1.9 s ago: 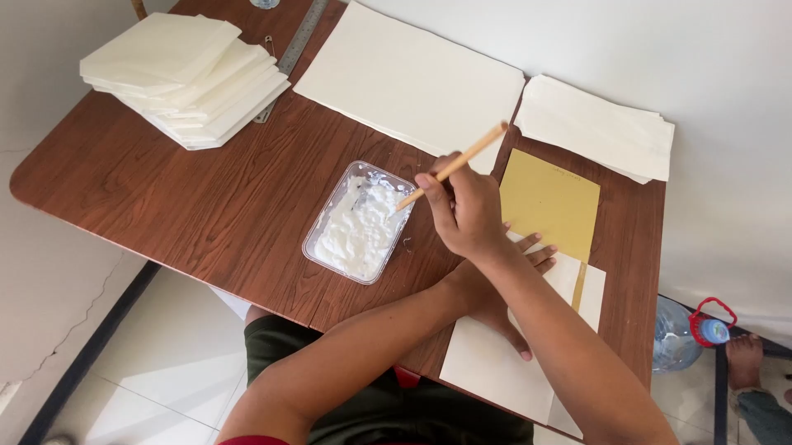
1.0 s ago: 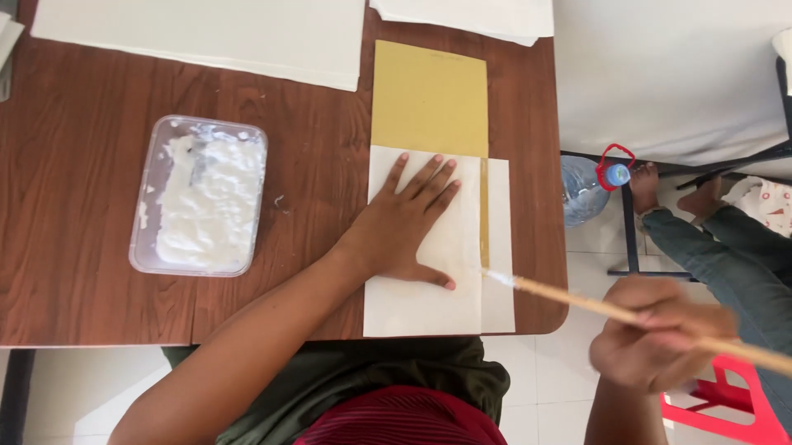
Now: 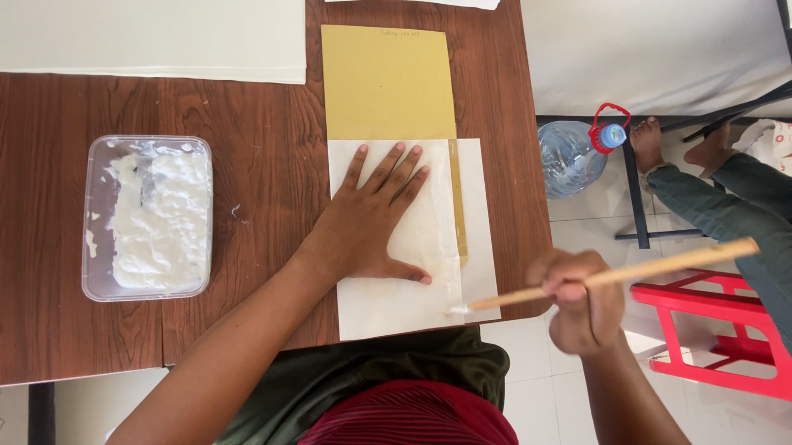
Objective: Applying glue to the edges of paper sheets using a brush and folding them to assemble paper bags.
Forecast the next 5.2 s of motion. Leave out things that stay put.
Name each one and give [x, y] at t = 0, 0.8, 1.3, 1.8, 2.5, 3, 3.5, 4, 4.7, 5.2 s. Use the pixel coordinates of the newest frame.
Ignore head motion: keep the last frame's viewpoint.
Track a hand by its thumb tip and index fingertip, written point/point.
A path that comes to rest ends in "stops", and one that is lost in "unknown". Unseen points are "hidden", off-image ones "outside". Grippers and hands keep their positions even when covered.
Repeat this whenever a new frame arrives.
wooden-handled glue brush: [600, 279] [575, 379] [583, 377] [614, 366] [618, 299] [215, 50] [109, 143] [100, 163] [110, 170] [110, 170]
left hand: [431, 288]/[427, 167] [432, 287]/[426, 167] [432, 288]/[427, 167] [433, 284]/[427, 166] [434, 284]/[425, 165] [425, 265]/[416, 180] [398, 236]/[393, 161] [401, 230]/[413, 168] [426, 263]/[414, 163] [423, 260]/[416, 166]
right hand: [569, 288]/[546, 287] [584, 394]/[573, 382] [563, 374]/[554, 363] [605, 360]/[591, 351] [692, 318]/[668, 296] [185, 54]/[192, 78] [49, 127]/[119, 138] [45, 158]/[104, 148] [545, 349]/[551, 332] [491, 335]/[501, 317]

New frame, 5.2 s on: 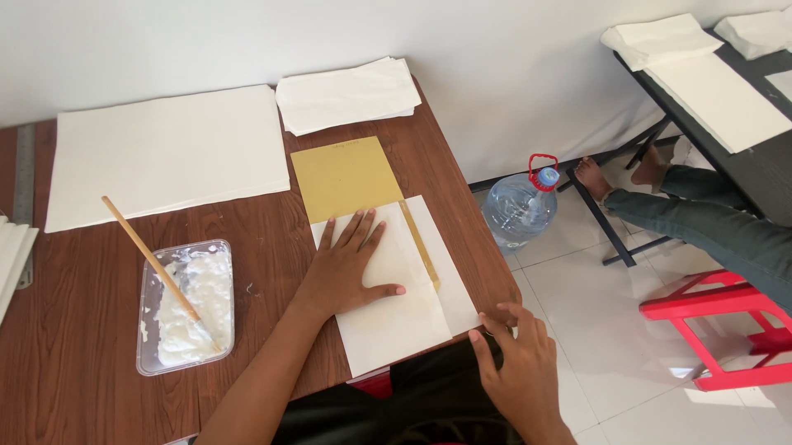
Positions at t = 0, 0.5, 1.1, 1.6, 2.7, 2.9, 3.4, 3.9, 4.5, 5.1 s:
left hand: [404, 290]/[382, 222] [407, 294]/[386, 219] [413, 289]/[385, 212] [408, 282]/[381, 215] [408, 268]/[384, 209] [409, 268]/[384, 209] [411, 271]/[387, 209] [412, 269]/[384, 221] [429, 299]/[393, 223] [430, 301]/[393, 222]
right hand: [474, 337]/[479, 321] [458, 287]/[461, 254] [460, 286]/[462, 264] [450, 260]/[447, 237] [420, 246]/[405, 212] [419, 246]/[402, 213] [410, 247]/[393, 213] [452, 334]/[460, 292] [448, 321]/[445, 322] [451, 320]/[444, 322]

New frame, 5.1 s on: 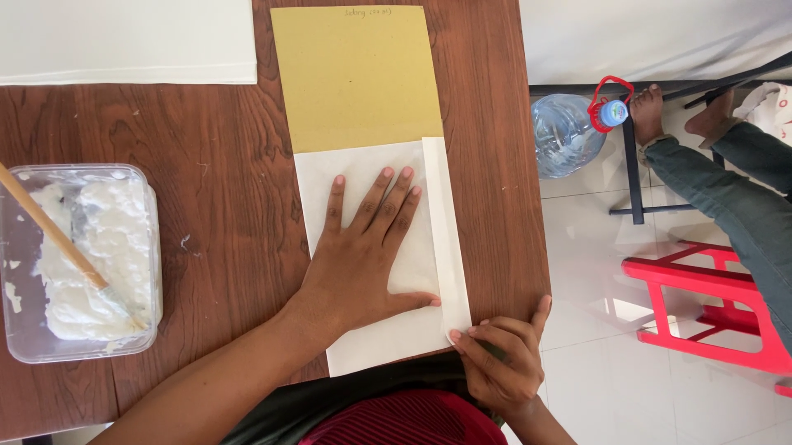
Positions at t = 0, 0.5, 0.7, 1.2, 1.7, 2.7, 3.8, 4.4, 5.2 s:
white paper sheet folded into a bag: [384, 255] [383, 254] [383, 254] [387, 260] [387, 261] [391, 262] [391, 260] [390, 263] [395, 266]
left hand: [442, 303]/[418, 186] [442, 303]/[418, 186] [442, 302]/[418, 185] [432, 256]/[409, 180] [413, 240]/[413, 168] [395, 174]/[423, 149] [392, 165]/[421, 145] stops
right hand: [464, 332]/[454, 337] [463, 337]/[452, 341] [461, 338]/[453, 341] [482, 328]/[476, 301] [445, 242]/[440, 182] [443, 232]/[420, 179] [447, 376]/[452, 282] [460, 418]/[455, 344] [458, 394]/[460, 325]

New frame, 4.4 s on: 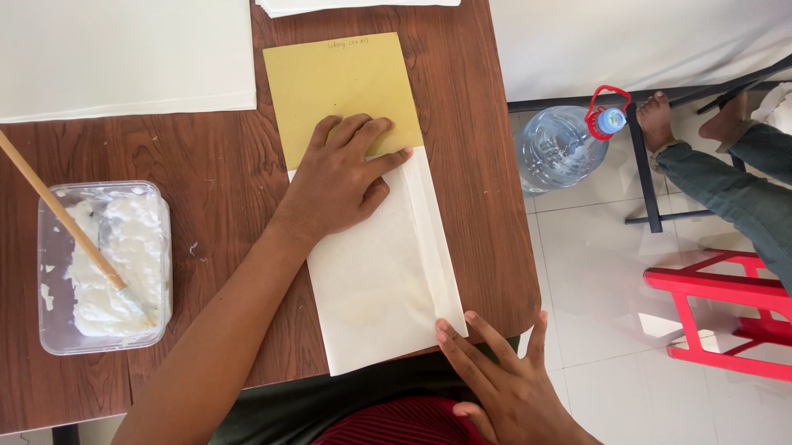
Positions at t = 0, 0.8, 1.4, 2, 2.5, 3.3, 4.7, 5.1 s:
white paper sheet folded into a bag: [376, 260] [380, 262] [391, 280] [383, 279] [387, 262] [369, 269] [375, 282] [375, 282]
left hand: [378, 172]/[404, 154] [380, 171]/[405, 151] [417, 257]/[427, 216] [348, 360]/[368, 329] [341, 328]/[378, 288] [368, 310]/[379, 296] [367, 266]/[356, 278] [361, 320]/[370, 268]
right hand: [447, 408]/[440, 336] [443, 383]/[443, 316] [524, 338]/[515, 314] [450, 366]/[458, 333] [442, 346]/[454, 308] [405, 303]/[393, 266] [393, 276]/[409, 282] [392, 266]/[408, 276]

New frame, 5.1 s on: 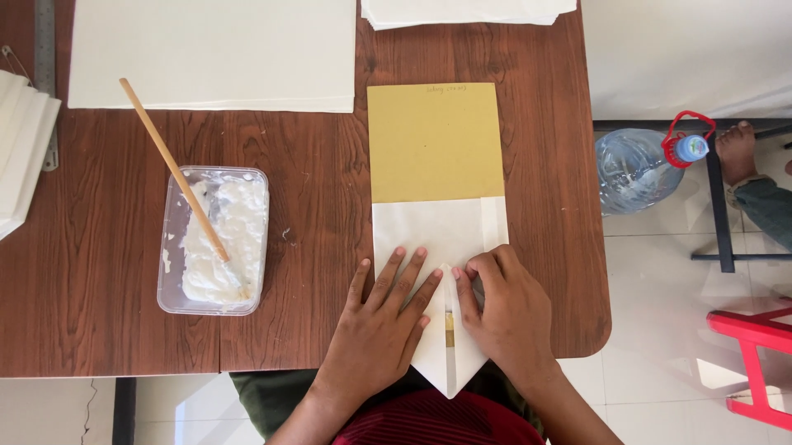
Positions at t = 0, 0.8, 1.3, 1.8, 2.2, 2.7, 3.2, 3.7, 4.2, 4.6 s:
wooden-handled glue brush: [184, 185] [184, 185] [184, 185] [184, 185] [184, 185] [184, 185] [184, 185] [184, 185] [189, 198] [137, 117]
white paper sheet folded into a bag: [443, 282] [446, 280] [443, 282] [442, 281] [442, 287] [443, 287] [437, 281] [424, 270] [410, 296] [413, 275]
left hand: [427, 316]/[441, 268] [429, 302]/[460, 264] [426, 305]/[454, 262] [422, 295]/[453, 263] [423, 292]/[456, 265] [422, 292]/[456, 264] [415, 287]/[433, 245] [405, 355]/[403, 306] [399, 350]/[405, 304] [402, 345]/[403, 301]
right hand: [459, 269]/[473, 280] [485, 343]/[481, 306] [488, 339]/[484, 303] [490, 338]/[485, 300] [442, 358]/[425, 322] outside/[394, 392] [475, 314]/[448, 294] [431, 264]/[420, 246] [101, 156]/[175, 151] [70, 52]/[125, 114]

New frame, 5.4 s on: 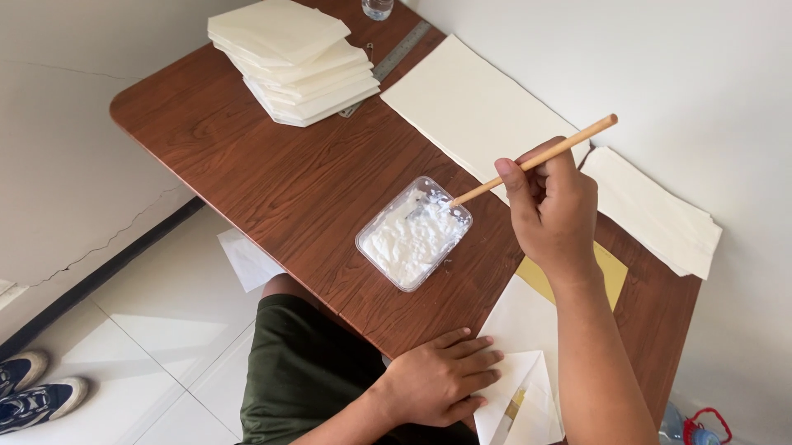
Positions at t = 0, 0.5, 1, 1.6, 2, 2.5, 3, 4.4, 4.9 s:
wooden-handled glue brush: [520, 169] [598, 190] [687, 371] [701, 381] [701, 385] [706, 390] [709, 385] [701, 380] [714, 392]
white paper sheet folded into a bag: [522, 365] [535, 365] [540, 363] stops
left hand: [484, 401]/[495, 375] [489, 402]/[503, 372] [498, 391]/[507, 372] stops
right hand: [505, 161]/[521, 172] [603, 178]/[592, 189] [710, 367]/[677, 370] [720, 373]/[685, 376] [714, 377]/[679, 379] [741, 385]/[710, 388] [733, 378]/[697, 379] [719, 376]/[685, 377] [731, 387]/[699, 388]

